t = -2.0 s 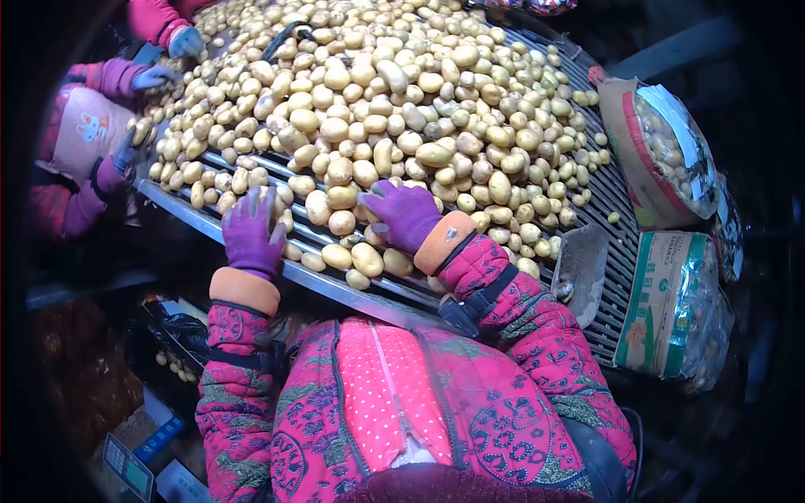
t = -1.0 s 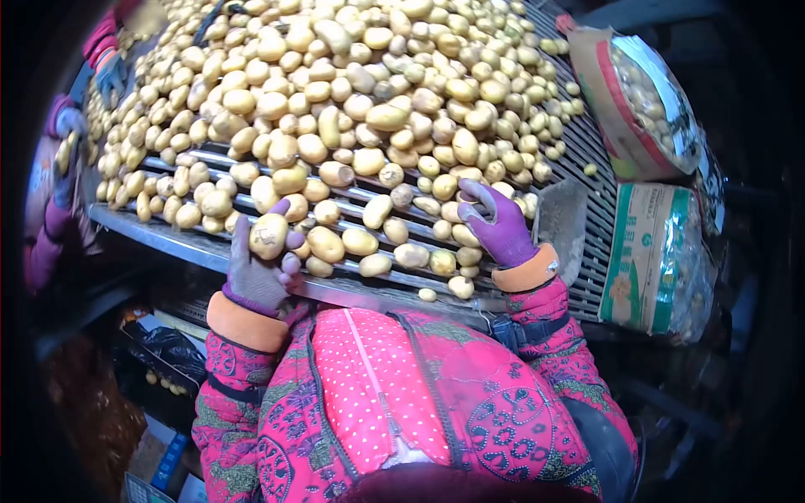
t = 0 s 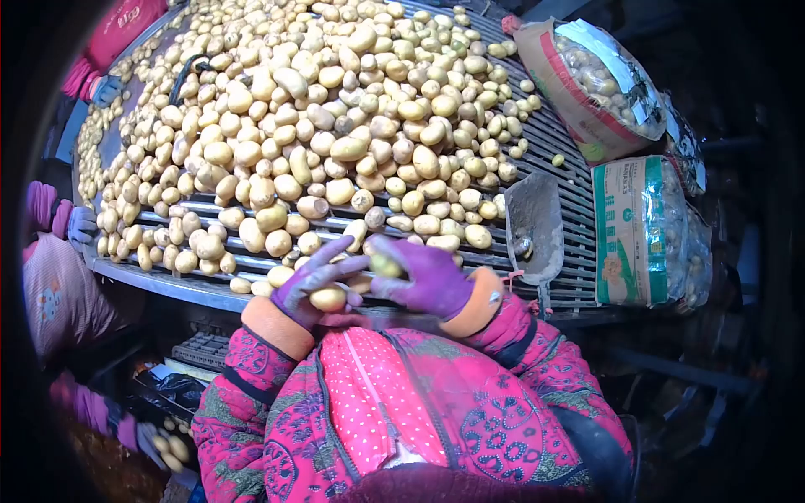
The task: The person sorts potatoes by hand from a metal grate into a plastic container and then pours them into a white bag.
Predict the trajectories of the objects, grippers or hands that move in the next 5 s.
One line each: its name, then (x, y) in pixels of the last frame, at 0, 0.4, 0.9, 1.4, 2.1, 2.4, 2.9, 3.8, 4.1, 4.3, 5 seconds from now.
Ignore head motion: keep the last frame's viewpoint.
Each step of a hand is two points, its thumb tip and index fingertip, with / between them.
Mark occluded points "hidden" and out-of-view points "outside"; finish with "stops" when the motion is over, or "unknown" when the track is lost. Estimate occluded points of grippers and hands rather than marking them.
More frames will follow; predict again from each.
round yellow potato: (327, 298) (282, 306) (290, 287) (217, 330) hidden hidden hidden hidden hidden hidden hidden
small greenish potato: (385, 265) (295, 277) (298, 263) (229, 304) hidden hidden hidden hidden hidden hidden hidden
small brownish potato: (375, 218) (310, 208) (313, 225) (212, 309) hidden hidden hidden hidden hidden hidden hidden
small blemished potato: hidden hidden hidden hidden (343, 130) (339, 143) (316, 183) (279, 264) (272, 277) (282, 283) hidden
oval yellow potato: hidden hidden hidden hidden hidden hidden (352, 140) (258, 250) (254, 263) (262, 271) hidden
tiny greenish potato: hidden hidden hidden hidden hidden hidden hidden (353, 99) (351, 116) (285, 220) hidden
left hand: (334, 269)/(353, 247) (276, 277)/(301, 248) (275, 246)/(303, 243) (194, 303)/(222, 294) (222, 379)/(210, 368) (237, 265)/(266, 232) (284, 248)/(299, 235) (232, 227)/(272, 232) (228, 235)/(274, 234) (233, 236)/(289, 215) (242, 399)/(249, 398)
right hand: (377, 288)/(376, 241) (327, 221)/(310, 209) (310, 243)/(295, 199) (343, 125)/(341, 107) (343, 138)/(344, 120) (330, 158)/(327, 140) (363, 176)/(351, 149) (368, 105)/(367, 93) (350, 126)/(346, 102) (299, 231)/(282, 207) (354, 213)/(344, 198)

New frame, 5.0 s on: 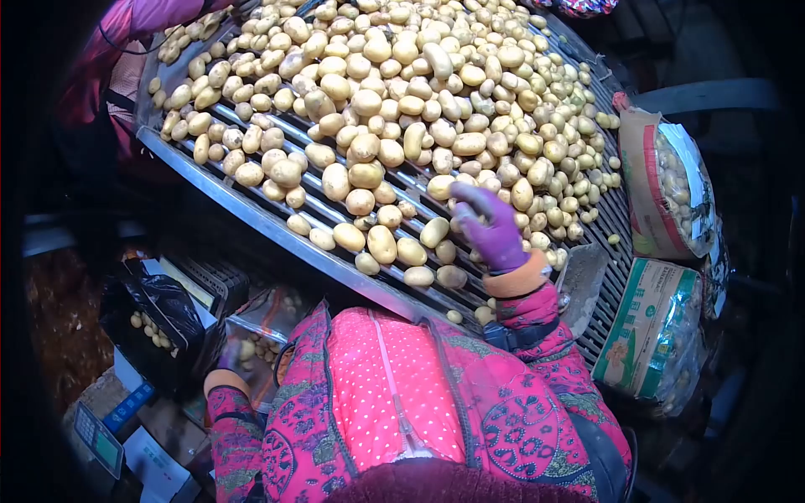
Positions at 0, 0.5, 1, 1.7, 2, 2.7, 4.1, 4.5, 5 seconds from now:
elongated tan potato: hidden hidden hidden (403, 158) (395, 178) (367, 254) hidden hidden hidden
round pale potato: hidden hidden hidden hidden (428, 210) (378, 221) hidden hidden hidden
left hand: (231, 332)/(237, 334) (255, 238)/(249, 206) (415, 188)/(424, 158) (397, 153)/(413, 130) (404, 163)/(410, 144) (362, 206)/(397, 218) (382, 258)/(397, 246) (374, 248)/(388, 226) (334, 263)/(344, 228)
right hand: (459, 211)/(454, 193) (388, 183)/(385, 157) (459, 242)/(460, 220) (423, 214)/(427, 188) (425, 222)/(432, 193) (420, 237)/(416, 192) (486, 251)/(491, 225) (492, 241)/(499, 217) (431, 242)/(427, 229)

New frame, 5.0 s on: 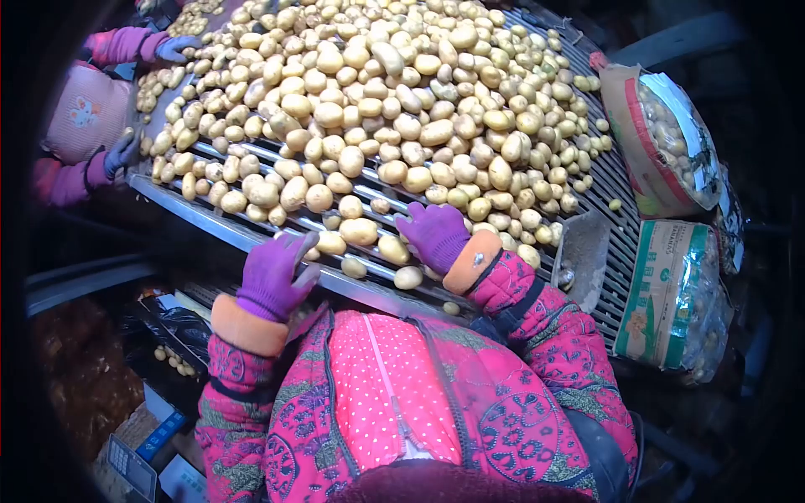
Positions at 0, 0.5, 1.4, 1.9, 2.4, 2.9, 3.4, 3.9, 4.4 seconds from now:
long pale potato: (405, 231) (390, 209) hidden hidden hidden hidden hidden hidden hidden
large yellow potato: hidden hidden hidden hidden (273, 160) (287, 213) (223, 301) (200, 389) (262, 447)
left hand: (313, 272)/(316, 237) (342, 237)/(355, 227) (261, 162)/(257, 134) (287, 152)/(292, 125) (250, 158)/(275, 143) (285, 205)/(306, 186) (233, 319)/(221, 259) (217, 388)/(172, 363) (259, 444)/(248, 442)
right hand: (411, 237)/(405, 225) (399, 187)/(376, 203) (360, 76)/(367, 49) (394, 186)/(379, 142) (333, 176)/(328, 134) (292, 195)/(282, 185) (373, 168)/(368, 137) (384, 160)/(378, 130) (402, 142)/(407, 110)

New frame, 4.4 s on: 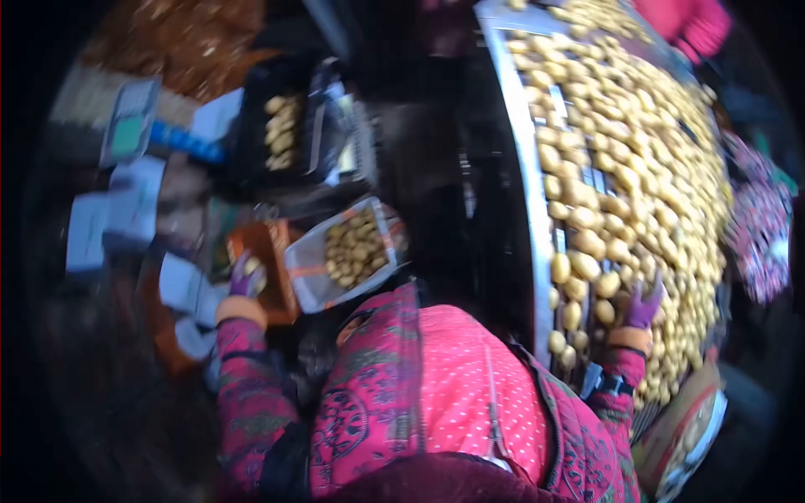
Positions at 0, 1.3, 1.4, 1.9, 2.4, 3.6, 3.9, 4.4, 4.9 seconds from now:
large oblong tan potato: hidden hidden hidden (635, 144) (572, 186) (574, 255) (345, 234) hidden hidden
large oval potato: hidden hidden hidden hidden hidden (602, 257) (367, 215) hidden hidden
round yellow potato: hidden hidden hidden hidden hidden (591, 220) (337, 201) hidden hidden
left hand: (256, 266)/(247, 251) (613, 137)/(620, 128) (610, 142)/(618, 133) (641, 154)/(635, 127) (575, 166)/(580, 168) (584, 194)/(615, 227) (312, 191)/(359, 185) (263, 203)/(267, 203) (576, 280)/(606, 278)
right hand: (637, 278)/(657, 269) (656, 183)/(662, 167) (636, 181)/(641, 161) (627, 179)/(632, 164) (618, 172)/(619, 151) (665, 248)/(649, 223) (638, 273)/(627, 260) (667, 314)/(662, 297) (637, 398)/(637, 387)

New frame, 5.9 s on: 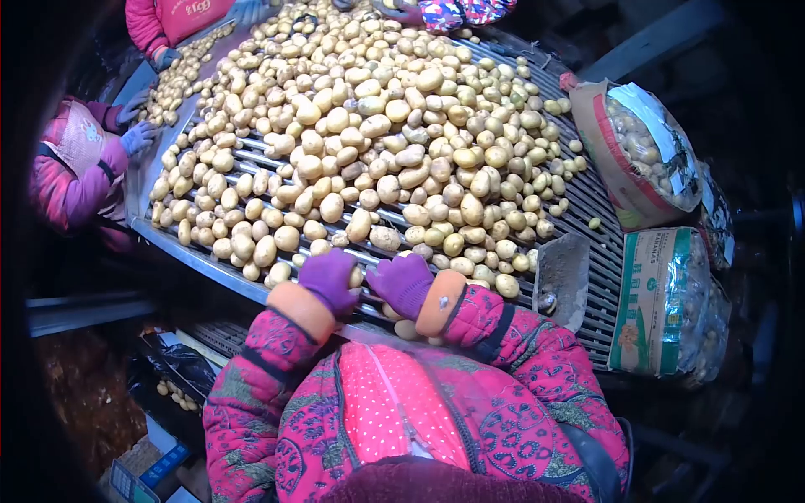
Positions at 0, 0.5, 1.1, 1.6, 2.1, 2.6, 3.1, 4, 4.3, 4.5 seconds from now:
oblong yellow potato: (353, 275) (303, 269) (279, 270) (273, 316) (271, 340) (245, 356) (204, 457) hidden hidden hidden
long pinkish potato: hidden (342, 265) (311, 268) (304, 316) (301, 340) (274, 351) (219, 440) hidden hidden hidden
large round potato: hidden hidden hidden (295, 277) (291, 302) (268, 314) (200, 424) hidden hidden hidden
left hand: (355, 292)/(352, 263) (280, 244)/(326, 239) (256, 250)/(305, 232) (249, 291)/(294, 258) (251, 324)/(291, 285) (228, 337)/(271, 293) (198, 450)/(193, 414) (319, 293)/(318, 258) (352, 295)/(360, 265) (336, 291)/(343, 270)
right hand: (383, 290)/(379, 283) (366, 235)/(362, 216) (407, 190)/(406, 171) (315, 295)/(288, 259) (289, 295)/(287, 269) (292, 301)/(280, 262) (334, 253)/(331, 227) (395, 318)/(386, 283) (506, 247)/(512, 228) (485, 211)/(498, 191)

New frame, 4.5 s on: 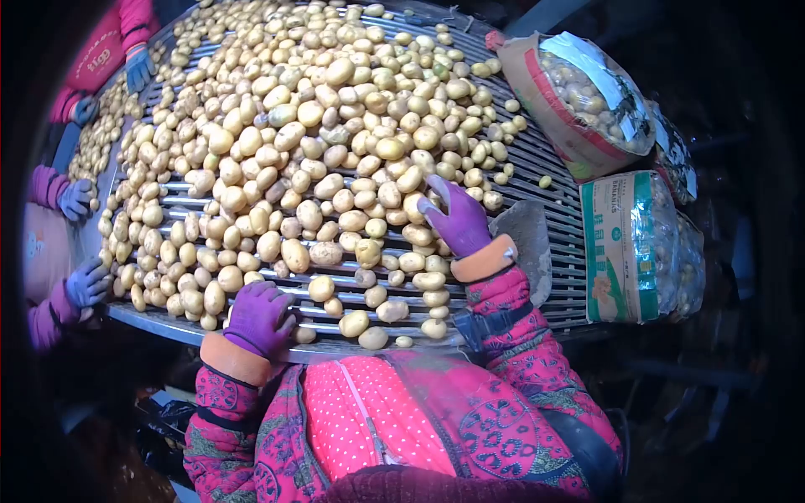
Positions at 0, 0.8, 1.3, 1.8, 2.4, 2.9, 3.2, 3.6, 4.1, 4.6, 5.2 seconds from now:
small green-tinged potato: hidden hidden (375, 285) (471, 254) hidden hidden hidden hidden hidden hidden hidden
left hand: (291, 323)/(292, 300) (258, 339)/(250, 314) (299, 321)/(303, 300) (284, 323)/(286, 303) (231, 406)/(230, 385) (252, 422)/(237, 409) (192, 358)/(172, 340) (238, 304)/(229, 274) (245, 304)/(238, 273) (246, 309)/(236, 276) (247, 311)/(237, 278)
right hand: (422, 204)/(433, 178) (381, 246)/(379, 239) (385, 277)/(370, 269) (491, 249)/(473, 234) (409, 304)/(403, 286) (347, 285)/(336, 261) (336, 157)/(335, 130) (236, 169)/(227, 151) (279, 188)/(265, 157) (261, 129)/(257, 120) (257, 135)/(261, 124)

